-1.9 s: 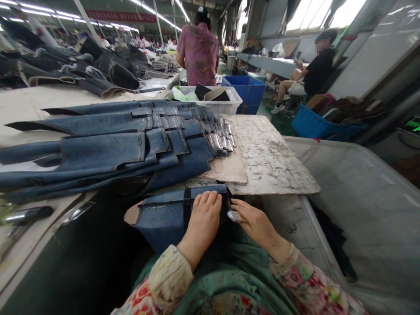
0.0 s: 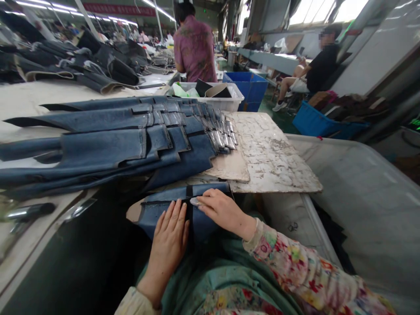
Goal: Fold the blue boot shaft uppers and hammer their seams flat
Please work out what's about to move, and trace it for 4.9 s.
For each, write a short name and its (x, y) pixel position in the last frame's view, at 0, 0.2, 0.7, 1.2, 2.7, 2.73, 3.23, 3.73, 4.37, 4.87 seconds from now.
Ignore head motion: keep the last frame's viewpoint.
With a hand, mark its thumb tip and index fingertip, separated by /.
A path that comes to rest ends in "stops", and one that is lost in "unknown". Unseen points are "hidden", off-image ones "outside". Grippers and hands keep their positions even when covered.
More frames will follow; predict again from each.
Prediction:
blue boot shaft upper: (190, 219) (189, 220) (189, 221) (189, 219) (180, 228) (179, 228) (174, 231) (180, 226) (185, 224) (188, 224)
mallet with metal shaft and black grip: (7, 245) (7, 245) (7, 245) (7, 245) (7, 245) (7, 245) (7, 245) (7, 245) (66, 264) (109, 278)
small scraper tool: (196, 202) (195, 203) (196, 204) (194, 202) (173, 202) (171, 202) (141, 204) (187, 200) (231, 181) (219, 219)
left hand: (186, 224)/(187, 205) (186, 223)/(186, 206) (185, 210)/(186, 204) (184, 212)/(189, 205) (166, 217)/(170, 204) (164, 218)/(168, 204) (139, 219)/(141, 206) (138, 223)/(139, 212) unknown
right hand: (200, 208)/(196, 203) (199, 207)/(194, 202) (199, 208)/(194, 203) (197, 205)/(193, 202) (179, 207)/(172, 206) (177, 208)/(170, 206) (147, 210)/(145, 211) (192, 207)/(183, 204) (232, 193)/(226, 176) (228, 220)/(216, 211)

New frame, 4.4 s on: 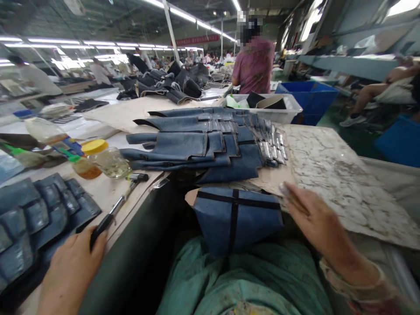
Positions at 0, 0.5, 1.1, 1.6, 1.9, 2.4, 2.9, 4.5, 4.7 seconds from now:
mallet with metal shaft and black grip: (159, 218) (191, 230) (212, 222) (211, 222) (216, 219) (246, 219) (268, 221) (97, 223) (76, 226)
small scraper tool: (287, 193) (264, 227) (264, 227) (263, 227) (263, 227) (265, 230) (266, 229) (282, 209) (281, 197)
right hand: (288, 205)/(282, 186) (274, 233)/(261, 219) (274, 234)/(262, 218) (274, 234)/(262, 218) (274, 235)/(262, 218) (277, 236)/(264, 220) (277, 237)/(264, 220) (279, 211)/(275, 208) (273, 201)/(270, 205)

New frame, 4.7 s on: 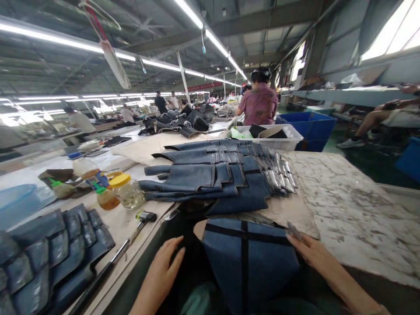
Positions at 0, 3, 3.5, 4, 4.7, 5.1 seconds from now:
blue boot shaft upper: (187, 177) (284, 172) (201, 174) (228, 209) (250, 265) (252, 258)
small scraper tool: (295, 232) hidden (271, 137) (255, 172) (306, 229) (295, 272)
left hand: (182, 250)/(183, 240) (220, 123)/(217, 124) (141, 183)/(140, 175) (180, 215)/(180, 210) (203, 220)/(197, 210) (255, 238)/(260, 225)

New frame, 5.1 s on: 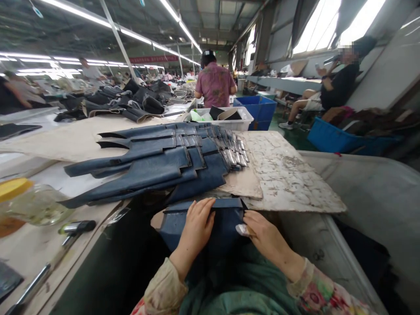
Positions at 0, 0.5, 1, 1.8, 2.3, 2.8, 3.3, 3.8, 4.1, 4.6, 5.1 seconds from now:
blue boot shaft upper: (210, 232) (201, 229) (200, 228) (203, 226) (203, 226) (202, 226) (201, 225) (202, 224) (207, 226) (205, 232) (204, 234)
small scraper tool: (244, 230) (250, 231) (251, 218) (260, 212) (252, 229) (253, 202) (264, 199) (233, 209) (217, 212) (213, 212) (211, 213)
left hand: (212, 214)/(216, 201) (222, 223)/(228, 211) (230, 218)/(238, 207) (238, 218)/(240, 207) (241, 220)/(242, 207) (243, 219)/(242, 207) (233, 220)/(233, 208) (225, 218)/(226, 209) (208, 221)/(210, 210) (201, 233)/(202, 215) (198, 228)/(198, 213)
right hand: (251, 225)/(240, 221) (255, 229)/(242, 216) (245, 219)/(242, 211) (257, 216)/(253, 202) (247, 233)/(244, 220) (261, 213)/(256, 202) (272, 203)/(265, 194) (237, 215)/(231, 211) (220, 219)/(215, 215) (217, 219)/(212, 214) (216, 218)/(210, 215)

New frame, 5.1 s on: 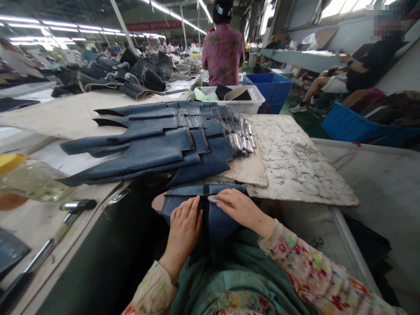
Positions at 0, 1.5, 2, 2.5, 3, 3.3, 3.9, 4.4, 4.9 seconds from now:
blue boot shaft upper: (205, 219) (207, 215) (206, 220) (203, 220) (197, 223) (198, 224) (204, 222) (206, 221) (206, 218)
mallet with metal shaft and black grip: (36, 257) (36, 257) (36, 257) (36, 257) (36, 257) (36, 257) (36, 257) (33, 265) (151, 229)
small scraper tool: (214, 199) (224, 194) (240, 173) (198, 196) (172, 197) (170, 197) (220, 203) (232, 209) (232, 207)
left hand: (200, 213)/(200, 198) (205, 208)/(209, 201) (195, 208)/(199, 198) (190, 211)/(195, 199) (167, 210)/(169, 199) (168, 210)/(168, 198) (152, 211)/(154, 201) (42, 271)/(42, 270) (158, 244)/(164, 240)
right hand: (219, 205)/(213, 201) (231, 201)/(222, 196) (246, 182)/(239, 173) (202, 201)/(196, 199) (175, 201)/(171, 201) (173, 200)/(169, 201) (227, 210)/(218, 205) (239, 218)/(231, 209) (240, 217)/(231, 208)

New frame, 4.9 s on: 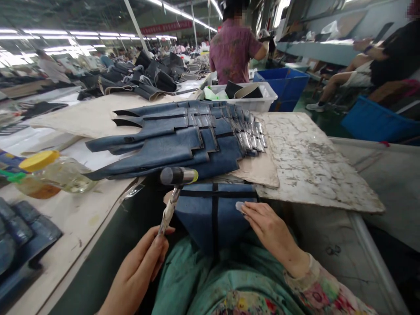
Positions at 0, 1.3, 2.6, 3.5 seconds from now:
mallet with metal shaft and black grip: (164, 223) (179, 215) (202, 224) (68, 241)
left hand: (170, 237)/(176, 235) (185, 221)/(186, 230) (205, 225)/(202, 236) (73, 245)/(73, 240)

